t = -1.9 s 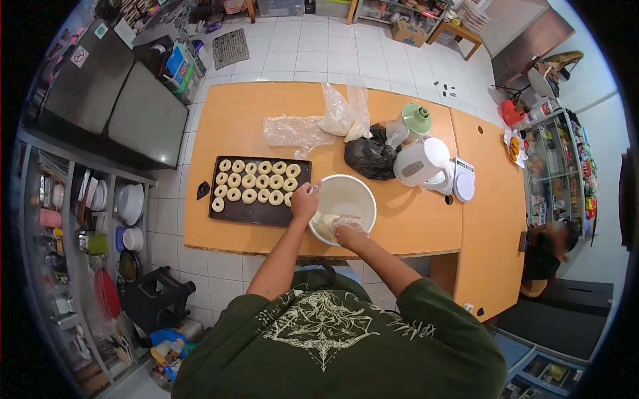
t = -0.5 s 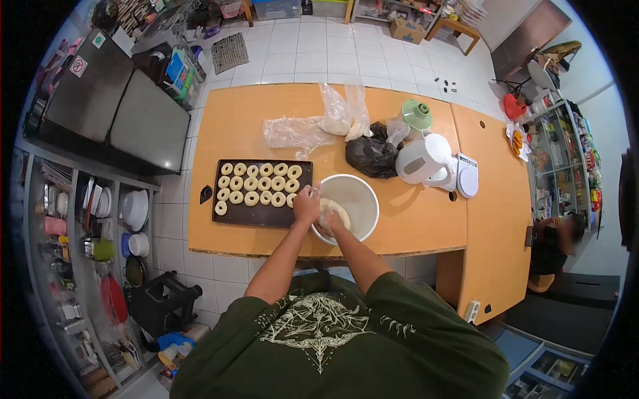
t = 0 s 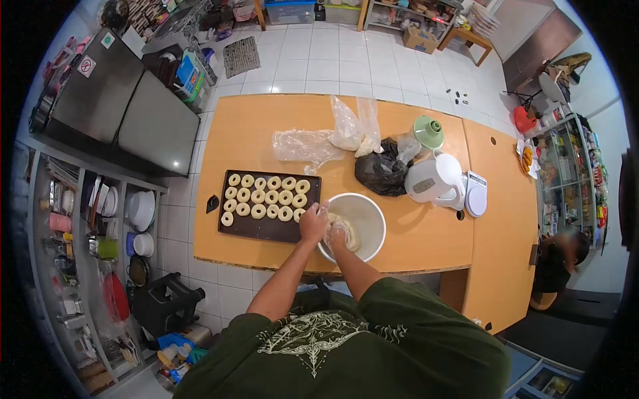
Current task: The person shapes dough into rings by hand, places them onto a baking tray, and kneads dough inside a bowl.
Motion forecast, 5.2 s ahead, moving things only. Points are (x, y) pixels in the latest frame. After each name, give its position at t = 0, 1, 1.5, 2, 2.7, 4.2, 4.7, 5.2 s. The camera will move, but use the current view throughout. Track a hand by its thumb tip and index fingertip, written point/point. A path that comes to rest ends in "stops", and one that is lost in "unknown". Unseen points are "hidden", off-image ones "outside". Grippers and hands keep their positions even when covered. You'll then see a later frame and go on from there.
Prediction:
right hand: (326, 221)/(329, 221) (341, 237)/(355, 222) (348, 241)/(345, 224) (332, 218)/(338, 218) (328, 220)/(339, 204) (341, 218)/(350, 205) (343, 224)/(346, 216) (337, 229)/(340, 221)

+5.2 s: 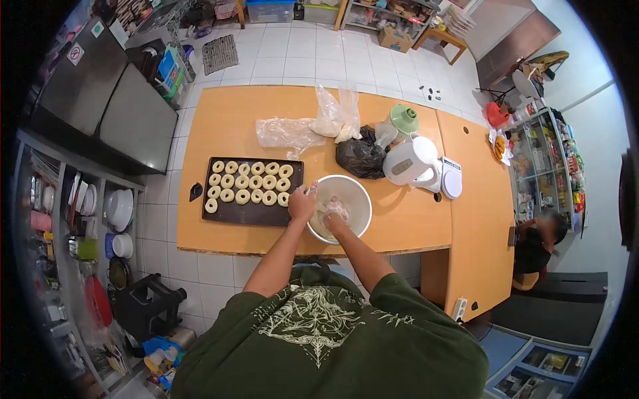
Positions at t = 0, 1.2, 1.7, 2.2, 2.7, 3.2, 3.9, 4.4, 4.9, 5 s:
large lump of dough: (323, 218) (334, 223) (344, 228) (352, 210) (344, 214) stops
right hand: (321, 210)/(324, 203) (328, 209)/(329, 207) (326, 204)/(334, 201) (329, 205)/(336, 199) (327, 218)/(328, 210) (327, 214)/(325, 210) (329, 216)/(332, 213) (325, 222)/(329, 219) stops

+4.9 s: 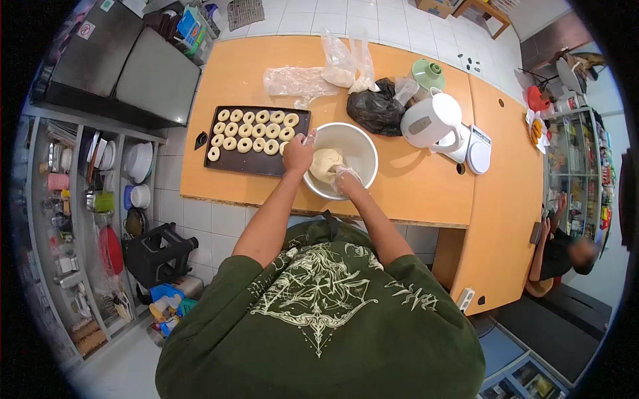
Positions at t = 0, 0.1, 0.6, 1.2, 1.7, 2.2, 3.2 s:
large lump of dough: (326, 165) (326, 164) (322, 165) (325, 161) (341, 173) stops
small piece of dough: hidden hidden hidden hidden (334, 152) (337, 162) (354, 136)
left hand: (313, 128)/(305, 141) (314, 130)/(306, 142) (314, 129)/(305, 143) (314, 129)/(306, 141) (330, 149)/(321, 133) (335, 161)/(334, 145) (326, 110)/(355, 112)
right hand: (330, 178)/(330, 170) (329, 176)/(331, 170) (325, 171)/(328, 169) (329, 166)/(334, 163) (340, 144)/(342, 146) (337, 152)/(339, 149) (366, 111)/(361, 116)

